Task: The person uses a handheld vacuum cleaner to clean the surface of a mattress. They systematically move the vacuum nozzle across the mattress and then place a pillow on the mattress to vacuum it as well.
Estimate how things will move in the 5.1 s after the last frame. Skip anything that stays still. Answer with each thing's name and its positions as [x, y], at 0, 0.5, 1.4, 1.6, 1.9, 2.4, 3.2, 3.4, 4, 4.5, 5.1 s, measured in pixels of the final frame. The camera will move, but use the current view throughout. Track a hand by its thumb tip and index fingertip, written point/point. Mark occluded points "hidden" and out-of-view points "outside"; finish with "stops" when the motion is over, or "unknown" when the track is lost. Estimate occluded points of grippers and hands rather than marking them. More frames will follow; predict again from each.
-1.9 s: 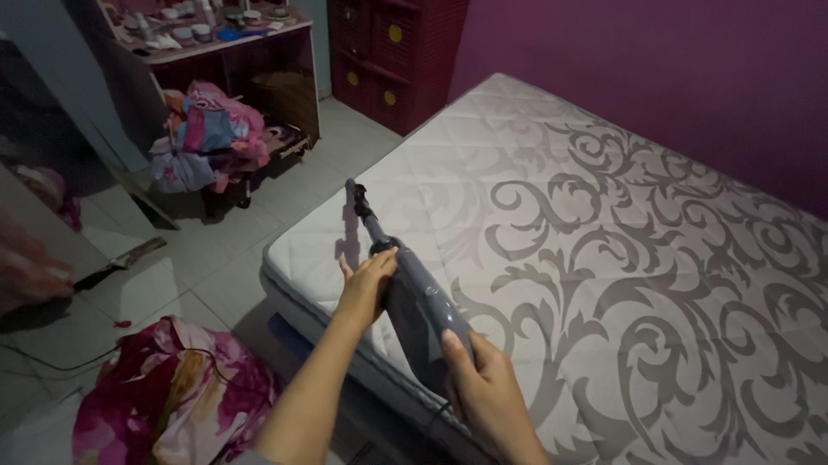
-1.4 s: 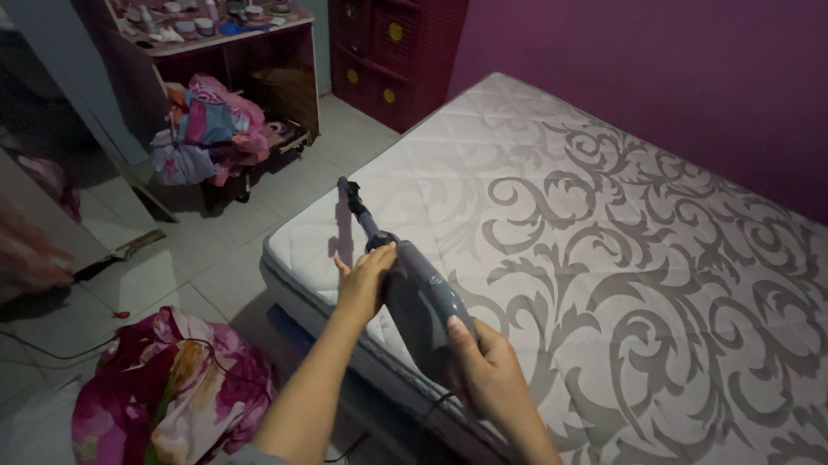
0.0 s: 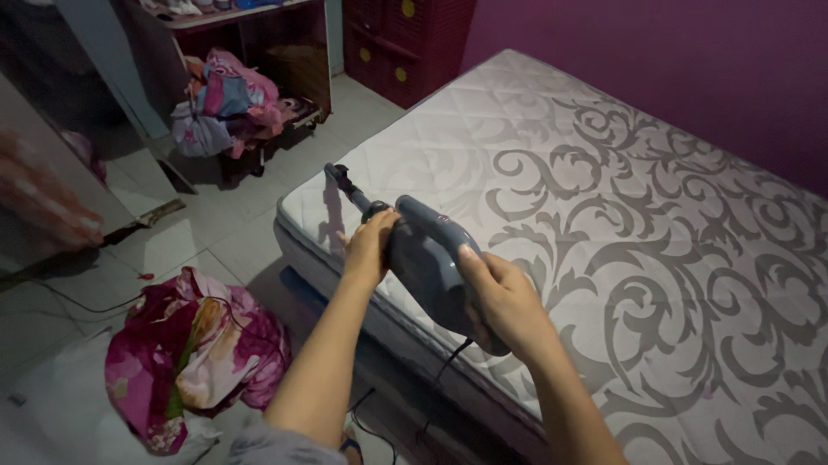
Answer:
gray corded handheld vacuum cleaner: [422, 257] [422, 252] [440, 252] [438, 252] [437, 251] [441, 255] [464, 265] [466, 261] [484, 265] [504, 269] [555, 310]
left hand: [390, 243]/[398, 216] [386, 246]/[397, 214] [397, 261]/[398, 213] [393, 259]/[394, 213] [393, 266]/[389, 213] [376, 273]/[392, 215] [394, 277]/[403, 226] [399, 274]/[404, 224] [412, 281]/[414, 226] [429, 290]/[434, 234] [437, 301]/[479, 258]
right hand: [467, 249]/[463, 288] [477, 236]/[469, 273] [508, 216]/[498, 255] [507, 211]/[495, 249] [510, 206]/[496, 244] [525, 213]/[526, 270] [564, 231]/[569, 278] [572, 220]/[585, 282] [588, 214]/[606, 279] [609, 237]/[605, 273] [747, 276]/[740, 320]

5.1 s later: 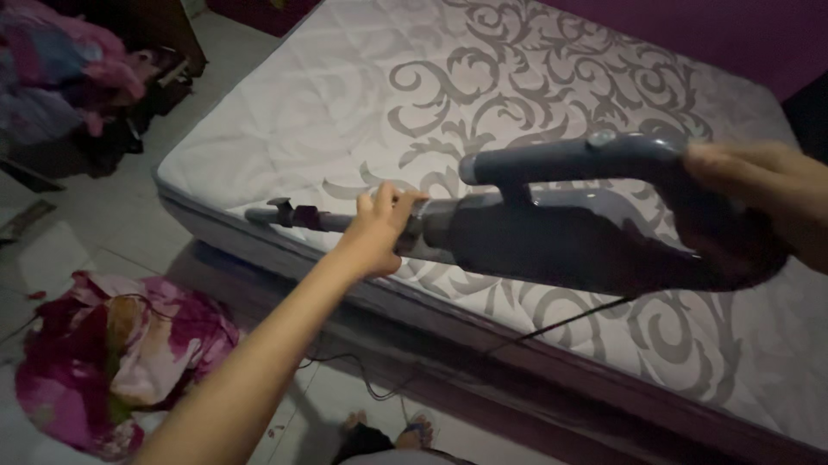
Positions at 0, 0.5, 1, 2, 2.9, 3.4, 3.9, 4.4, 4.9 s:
gray corded handheld vacuum cleaner: [514, 232] [517, 253] [522, 254] [612, 274] [699, 302] [762, 324] outside outside [657, 263]
left hand: [390, 253]/[424, 196] [408, 276]/[431, 213] [413, 273]/[434, 215] [495, 282]/[512, 224] [551, 311]/[574, 249] [600, 326]/[628, 263] [655, 342]/[680, 277] [670, 336]/[717, 276] [555, 209]/[609, 177]
right hand: [695, 153]/[687, 199] [688, 201]/[686, 235] [681, 210]/[695, 249] [812, 241]/[796, 260] outside outside outside outside [773, 365]/[752, 348]

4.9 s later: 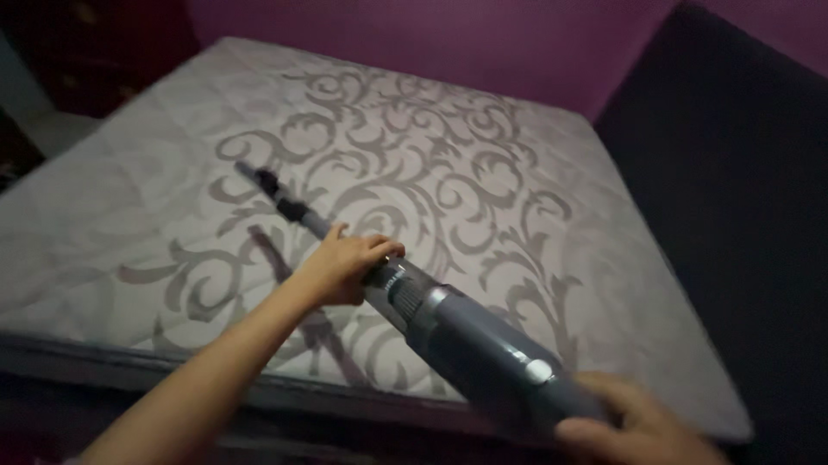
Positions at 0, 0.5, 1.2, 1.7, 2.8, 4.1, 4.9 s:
gray corded handheld vacuum cleaner: [459, 336] [288, 238] [224, 197] [228, 199] [95, 295] [68, 146] [5, 155]
left hand: [358, 294]/[401, 253] [256, 201]/[226, 165] [253, 234]/[241, 215] [245, 231]/[225, 218] outside [4, 144]/[25, 140] outside/[34, 130]
right hand: [572, 428]/[562, 404] [327, 291]/[330, 298] [205, 209]/[226, 221] [232, 219]/[235, 238] [109, 265]/[120, 299] [76, 149]/[68, 172] [8, 153]/[3, 172]

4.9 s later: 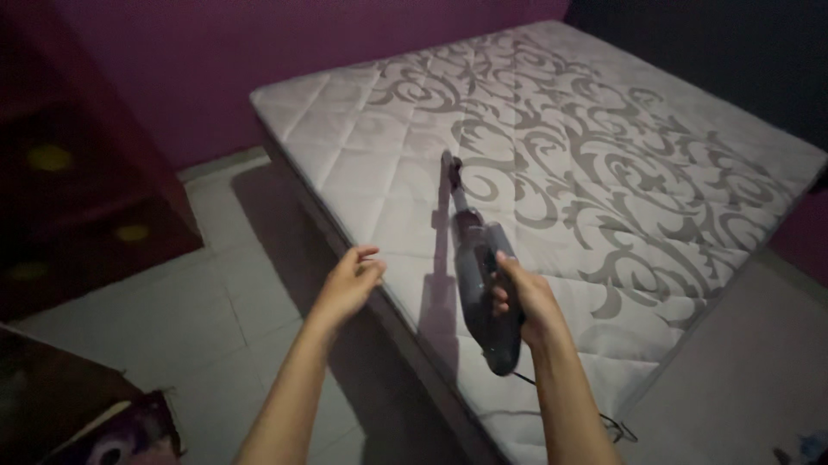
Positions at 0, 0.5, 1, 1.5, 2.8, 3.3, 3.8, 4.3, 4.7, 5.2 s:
gray corded handheld vacuum cleaner: [477, 265] [444, 230] [431, 174] [407, 126] [402, 78] [409, 72] [448, 57] [460, 50] [457, 59] [461, 66]
left hand: [380, 265]/[376, 252] [345, 216]/[340, 201] [383, 159]/[381, 150] [375, 135]/[378, 131] [392, 89]/[397, 89] [417, 71]/[421, 72] [456, 57]/[459, 65] [468, 55]/[469, 62] [467, 60]/[467, 69] [464, 71]/[467, 76]
right hand: [503, 255]/[497, 277] [470, 211]/[480, 234] [447, 166]/[451, 180] [434, 117]/[431, 130] [425, 71]/[413, 87] [417, 47]/[402, 63] [451, 40]/[440, 54] [461, 41]/[453, 58] [460, 39]/[452, 63] [457, 52]/[454, 79]

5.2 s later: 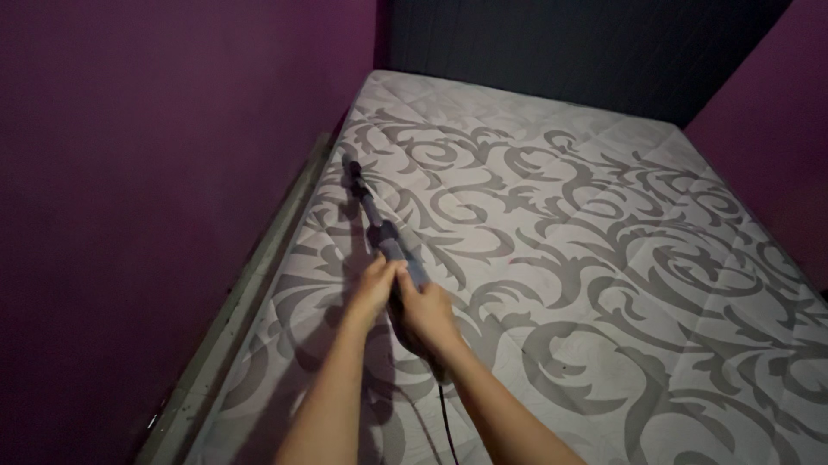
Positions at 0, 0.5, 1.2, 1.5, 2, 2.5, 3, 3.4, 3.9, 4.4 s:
gray corded handheld vacuum cleaner: [399, 264] [413, 274] [436, 291] [428, 261] [429, 273] [447, 295] [448, 311] [450, 316] [460, 319] [488, 330]
left hand: [400, 262]/[405, 263] [412, 265]/[409, 259] [433, 237]/[438, 233] [419, 220]/[418, 212] [424, 220]/[424, 228] [443, 244]/[441, 241] [438, 254]/[440, 255] [435, 263]/[437, 262] [441, 250]/[446, 254] [463, 260]/[469, 255]
right hand: [400, 263]/[412, 300] [415, 273]/[421, 315] [436, 224]/[434, 282] [452, 263]/[442, 250] [450, 276]/[439, 275] [479, 302]/[460, 306] [478, 321]/[465, 332] [476, 326]/[473, 348] [488, 323]/[490, 333] [530, 400]/[554, 355]

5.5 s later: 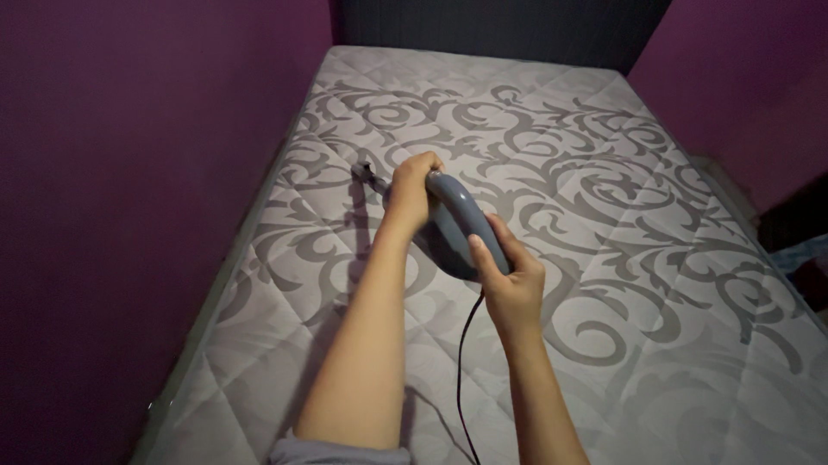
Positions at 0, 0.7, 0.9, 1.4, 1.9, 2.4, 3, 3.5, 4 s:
gray corded handheld vacuum cleaner: [442, 226] [465, 234] [468, 240] [479, 257] [499, 270] [532, 283] [603, 328] [601, 334] [406, 277]
left hand: [435, 181]/[437, 170] [458, 183]/[461, 172] [459, 189]/[462, 175] [470, 203]/[474, 188] [487, 221]/[494, 200] [514, 233]/[525, 208] [581, 263]/[592, 234] [565, 240]/[571, 228] [396, 221]/[398, 207]
right hand: [475, 243]/[486, 218] [499, 246]/[511, 221] [502, 251]/[512, 225] [518, 275]/[527, 244] [544, 297]/[554, 264] [589, 312]/[597, 274] [711, 363]/[710, 318] [737, 375]/[722, 324] [471, 300]/[479, 269]

